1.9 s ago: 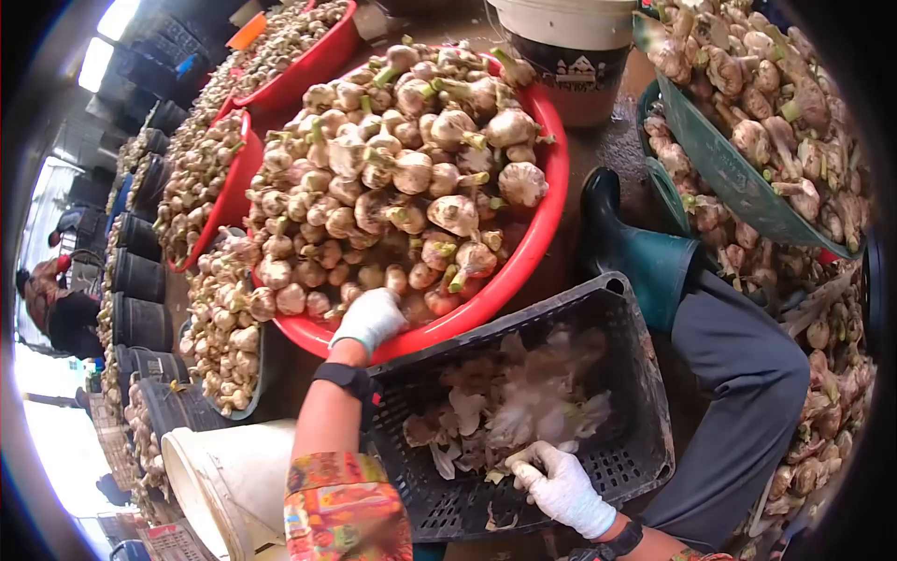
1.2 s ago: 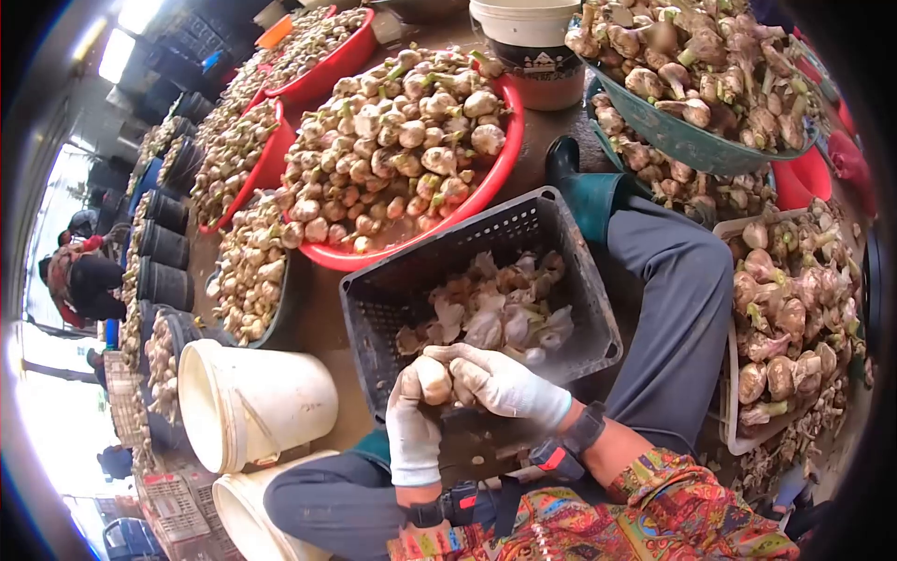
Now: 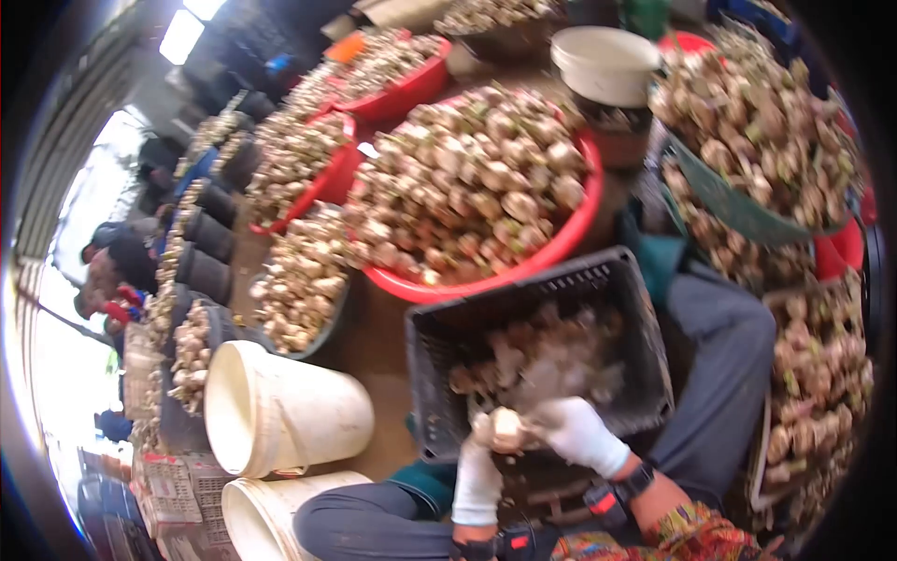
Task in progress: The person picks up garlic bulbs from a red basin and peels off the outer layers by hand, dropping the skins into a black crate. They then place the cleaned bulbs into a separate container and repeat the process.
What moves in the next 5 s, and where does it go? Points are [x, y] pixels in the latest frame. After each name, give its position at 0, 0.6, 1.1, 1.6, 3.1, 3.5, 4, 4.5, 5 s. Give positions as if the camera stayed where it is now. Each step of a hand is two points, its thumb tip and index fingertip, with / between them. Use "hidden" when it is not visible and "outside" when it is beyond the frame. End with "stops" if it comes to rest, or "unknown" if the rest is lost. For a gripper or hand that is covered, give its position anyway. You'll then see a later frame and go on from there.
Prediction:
garlic bulb: [505, 428] [497, 420] [485, 421] [511, 403] [489, 409] [366, 439] hidden hidden hidden
garlic bulb: hidden hidden hidden hidden hidden hidden hidden [456, 239] [489, 422]
left hand: [486, 419]/[510, 419] [496, 421]/[498, 406] [489, 428]/[473, 404] [512, 420]/[500, 403] [473, 422]/[494, 418] [365, 456]/[377, 466] [399, 240]/[399, 234] [468, 234]/[458, 231] [495, 411]/[497, 414]
right hand: [528, 431]/[533, 423] [534, 390]/[531, 391] [505, 427]/[511, 418] [528, 420]/[534, 405] [542, 384]/[554, 381] [548, 384]/[550, 390] [543, 387]/[541, 387] [546, 375]/[542, 378] [511, 440]/[503, 406]

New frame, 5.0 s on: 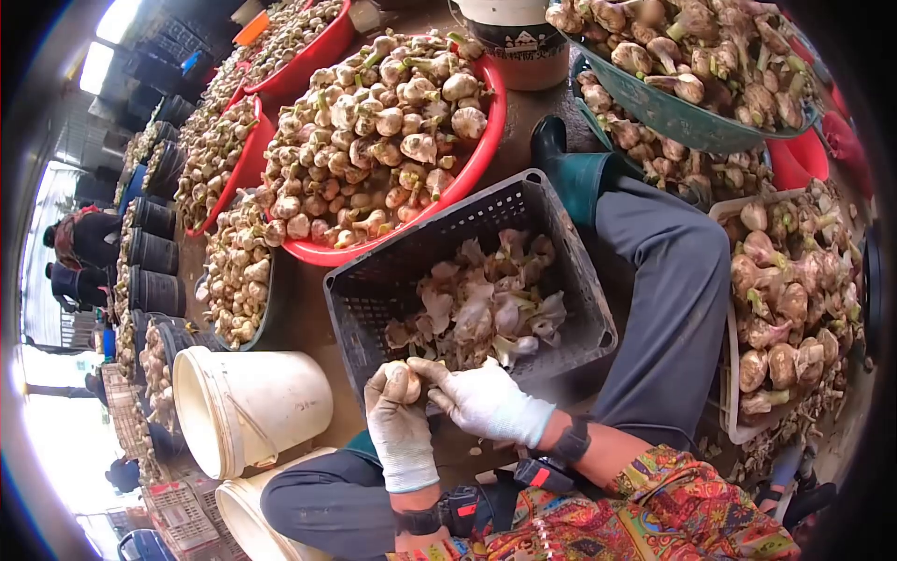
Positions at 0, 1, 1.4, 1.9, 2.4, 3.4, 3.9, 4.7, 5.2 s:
garlic bulb: [401, 381] [444, 365] [435, 369] [429, 360] [440, 360] [294, 386] hidden hidden hidden
garlic bulb: hidden hidden hidden hidden hidden hidden [348, 221] [385, 358] [409, 385]
left hand: [399, 371]/[404, 373] [446, 368]/[439, 348] [416, 374]/[419, 346] [419, 373]/[407, 350] [433, 375]/[430, 360] [303, 407]/[302, 393] [352, 209]/[356, 199] [352, 356]/[382, 344] [383, 383]/[407, 374]
right hand: [431, 397]/[417, 361] [455, 359]/[456, 353] [477, 323]/[480, 315] [447, 362]/[453, 357] [467, 324]/[476, 326] [471, 337]/[471, 341] [472, 337]/[470, 334] [424, 374]/[414, 334] [434, 389]/[426, 366]

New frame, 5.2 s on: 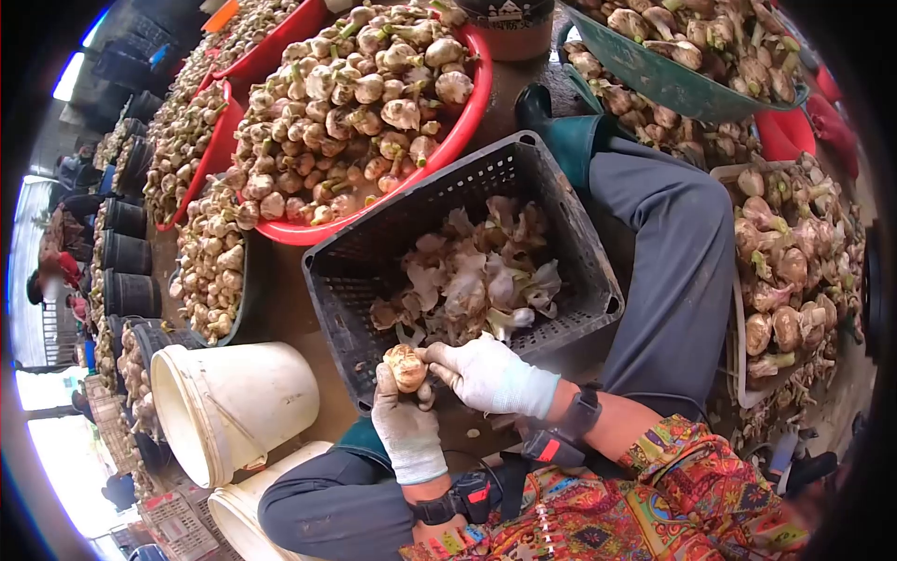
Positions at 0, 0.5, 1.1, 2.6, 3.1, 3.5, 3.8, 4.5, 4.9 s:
garlic bulb: [405, 367] [421, 363] [428, 357] [406, 353] [419, 349] [416, 362] [415, 360] [424, 359] [431, 370]
left hand: [376, 367]/[401, 355] [392, 361]/[415, 352] [426, 356]/[418, 327] [399, 371]/[387, 344] [413, 360]/[404, 335] [424, 365]/[407, 348] [412, 366]/[409, 340] [387, 358]/[420, 340] [391, 368]/[417, 342]
right hand: [435, 369]/[422, 345] [445, 365]/[450, 345] [445, 347]/[450, 339] [427, 352]/[428, 341] [449, 337]/[447, 329] [439, 357]/[449, 347] [439, 342]/[444, 344] [442, 336]/[456, 330] [442, 325]/[448, 320]

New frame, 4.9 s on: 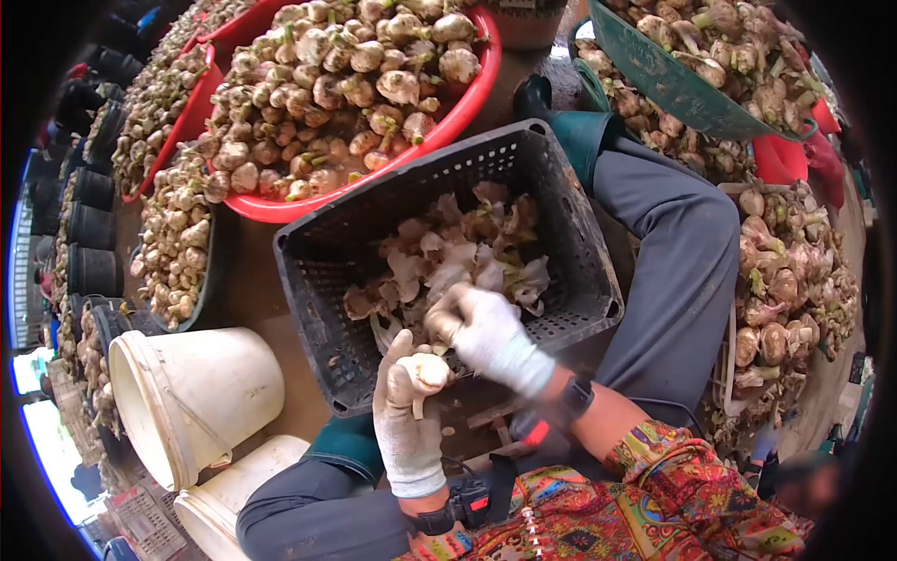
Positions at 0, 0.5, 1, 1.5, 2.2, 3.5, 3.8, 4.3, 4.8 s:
garlic bulb: [425, 373] [409, 364] [403, 366] [402, 360] [401, 360] [414, 363] [297, 406] hidden hidden
garlic bulb: hidden hidden hidden hidden hidden hidden hidden [318, 169] [319, 141]
left hand: [381, 372]/[406, 340] [372, 361]/[390, 344] [395, 353]/[382, 346] [358, 362]/[401, 344] [381, 360]/[389, 348] [406, 360]/[409, 345] [273, 409]/[287, 393] [287, 168]/[291, 163] [320, 142]/[324, 130]
right hand: [436, 322]/[441, 317] [434, 359]/[443, 347] [436, 381]/[432, 360] [432, 373]/[430, 344] [435, 376]/[433, 352] [443, 362]/[439, 349] [450, 319]/[453, 323] [468, 302]/[463, 291] [469, 291]/[464, 283]

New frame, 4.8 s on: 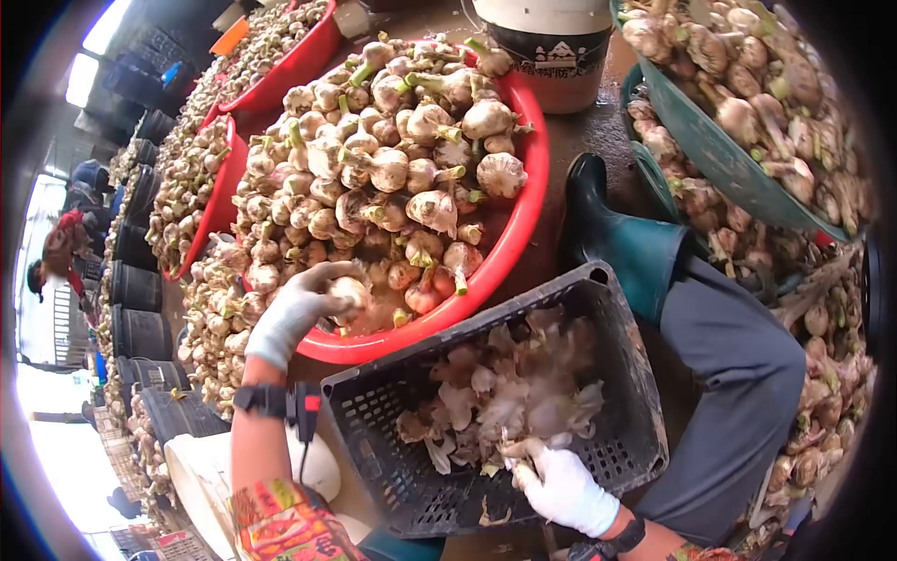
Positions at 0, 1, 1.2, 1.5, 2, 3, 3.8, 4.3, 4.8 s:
garlic bulb: [349, 296] [438, 525] [442, 526] [452, 512] [445, 526] [445, 529] [466, 515] [449, 535] [210, 538]
left hand: [350, 302]/[353, 275] [406, 525]/[431, 514] [411, 523]/[435, 514] [420, 522]/[451, 497] [440, 552]/[443, 506] [449, 541]/[431, 517] [437, 517]/[454, 490] [389, 535]/[455, 509] [205, 541]/[203, 530]
right hand: [516, 467]/[512, 454] [466, 533]/[458, 518] [476, 530]/[478, 531] [478, 523]/[481, 506] [505, 458]/[504, 442] [466, 543]/[470, 521] [476, 523]/[482, 519] [496, 483]/[501, 474] [499, 489]/[503, 492]

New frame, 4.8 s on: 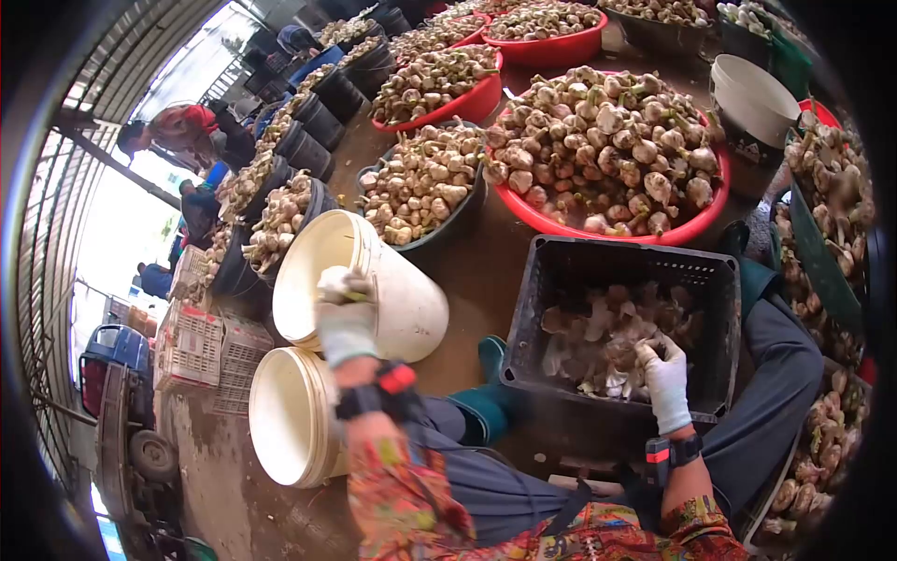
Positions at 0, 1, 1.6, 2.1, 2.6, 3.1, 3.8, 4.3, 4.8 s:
garlic bulb: [597, 224] [609, 215] [592, 364] [591, 366] [613, 346] [591, 342] [613, 340] [598, 337] [593, 334]
left hand: [321, 285]/[334, 274] [615, 226]/[611, 208] [588, 330]/[592, 364] [594, 339]/[589, 359] [611, 343]/[606, 330] [569, 341]/[591, 327] [613, 349]/[601, 326] [590, 351]/[596, 344] [581, 343]/[600, 346]
right hand: [639, 348]/[638, 354] [648, 349]/[643, 343] [605, 379]/[605, 346] [608, 365]/[598, 369] [629, 345]/[618, 342] [657, 348]/[668, 325] [635, 345]/[634, 347] [674, 327]/[673, 329] [638, 336]/[637, 336]

